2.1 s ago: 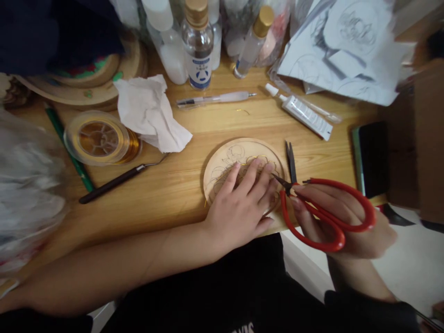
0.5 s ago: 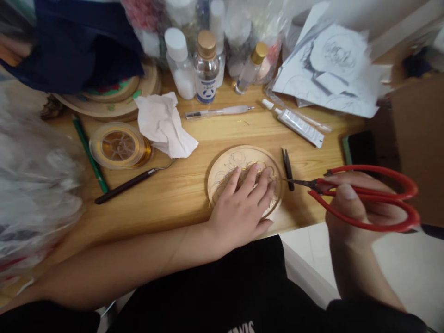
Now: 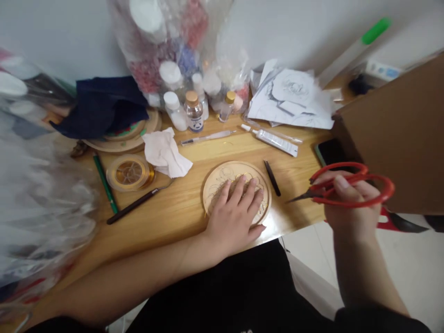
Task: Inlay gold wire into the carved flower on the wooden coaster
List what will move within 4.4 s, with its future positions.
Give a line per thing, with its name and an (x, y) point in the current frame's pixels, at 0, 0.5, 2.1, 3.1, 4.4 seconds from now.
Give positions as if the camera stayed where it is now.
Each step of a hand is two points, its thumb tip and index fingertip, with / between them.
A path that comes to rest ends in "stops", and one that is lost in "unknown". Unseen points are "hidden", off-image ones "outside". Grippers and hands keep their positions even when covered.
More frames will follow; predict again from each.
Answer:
red-handled scissors: (340, 188) (298, 175) (304, 176) stops
left hand: (265, 224)/(262, 191) (265, 225)/(262, 191) (263, 226)/(261, 190) (259, 232)/(259, 197) (257, 218)/(254, 188)
right hand: (326, 176)/(318, 183) (294, 172)/(302, 179) (282, 163)/(281, 154) (287, 176)/(283, 181) unknown

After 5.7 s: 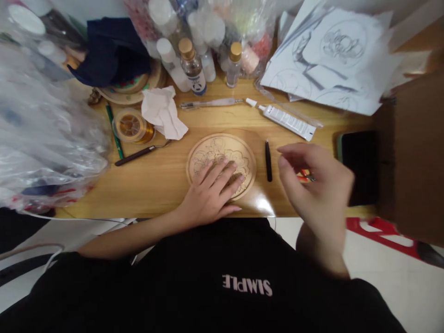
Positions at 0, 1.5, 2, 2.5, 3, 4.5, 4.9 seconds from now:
black tweezers: (268, 161) (245, 173) (244, 172) (244, 173) (253, 173) (242, 170) (244, 170)
left hand: (241, 208)/(242, 178) (226, 204)/(233, 177) (226, 204)/(233, 177) (226, 204)/(233, 177) (228, 215)/(229, 180) (234, 212)/(231, 184) (231, 210)/(232, 184)
right hand: (278, 159)/(272, 153) (247, 175)/(242, 172) (247, 174)/(241, 175) (247, 176)/(241, 174) (256, 176)/(251, 172) (247, 172)/(245, 174) (249, 172)/(245, 173)

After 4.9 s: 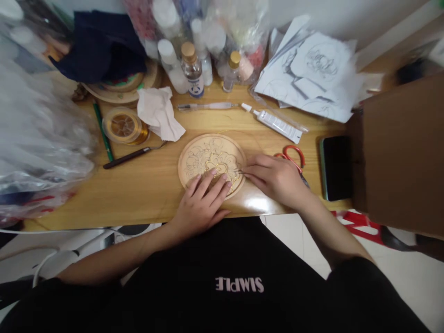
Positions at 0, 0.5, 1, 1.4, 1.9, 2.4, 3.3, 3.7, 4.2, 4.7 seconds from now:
black tweezers: (243, 171) (257, 166) (256, 150) (254, 152) (254, 157) stops
round wooden coaster: (212, 166) (209, 157) stops
left hand: (230, 210)/(231, 185) (221, 202)/(228, 182) (210, 191)/(207, 171) (200, 190)/(202, 192) (175, 186)/(180, 186) (181, 184)/(182, 178) (205, 186)/(210, 178) stops
right hand: (248, 173)/(243, 173) (256, 165)/(252, 163) (255, 150)/(253, 151) (255, 155)/(252, 151) (244, 174)/(241, 172) (207, 203)/(206, 196) (229, 190)/(221, 177) stops

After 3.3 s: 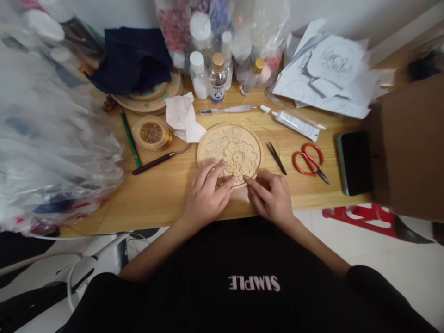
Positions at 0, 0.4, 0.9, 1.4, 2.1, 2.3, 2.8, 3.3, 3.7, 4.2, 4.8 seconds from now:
left hand: (230, 186)/(235, 179) (230, 187)/(235, 179) (229, 187)/(235, 179) (230, 187)/(234, 180) (225, 180)/(228, 169) (227, 169)/(231, 159) (230, 142)/(237, 137) (224, 144)/(232, 141) stops
right hand: (253, 189)/(246, 177) (254, 190)/(246, 176) (255, 190)/(246, 176) (255, 189)/(247, 173) (257, 184)/(258, 164) (268, 166)/(262, 159) (253, 117)/(253, 120) (248, 111)/(247, 113) (269, 145)/(270, 151) (278, 150)/(275, 152) (274, 147)/(272, 151)

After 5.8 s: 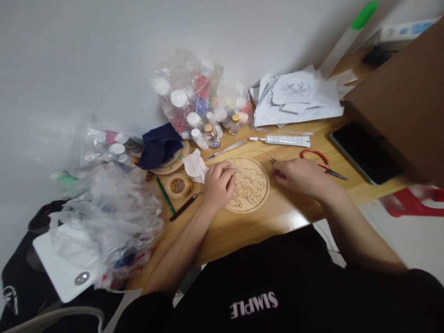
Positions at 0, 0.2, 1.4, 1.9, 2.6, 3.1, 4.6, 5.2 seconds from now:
white glue tube: (287, 140) (287, 140) (259, 164) (264, 159) (300, 171) (293, 178) (296, 178) (292, 178)
small white glue cap: (254, 139) (254, 139) (230, 175) hidden hidden hidden hidden hidden
right hand: (278, 174)/(276, 177) (291, 157)/(287, 155) (260, 169)/(257, 158) (248, 160)/(248, 155) (291, 160)/(285, 169) (276, 169)/(274, 175) (277, 170)/(275, 176) (274, 169)/(271, 176)

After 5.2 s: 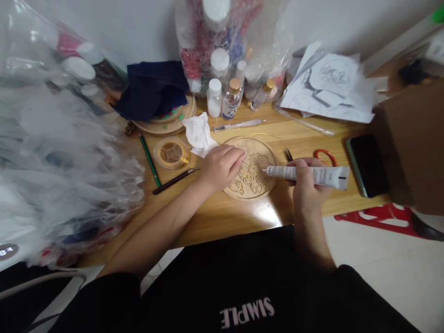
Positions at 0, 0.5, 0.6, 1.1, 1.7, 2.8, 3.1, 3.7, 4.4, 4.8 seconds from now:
white glue tube: (307, 175) (310, 176) (307, 175) (312, 177) (312, 176) (319, 176) (316, 176) (317, 177) stops
right hand: (298, 161)/(288, 167) (300, 162)/(291, 169) (299, 162)/(290, 168) (301, 163)/(293, 170) (301, 163)/(293, 170) (306, 163)/(297, 169) (304, 163)/(295, 170) (307, 163)/(297, 170) (305, 164)/(296, 171) (301, 165)/(294, 171)

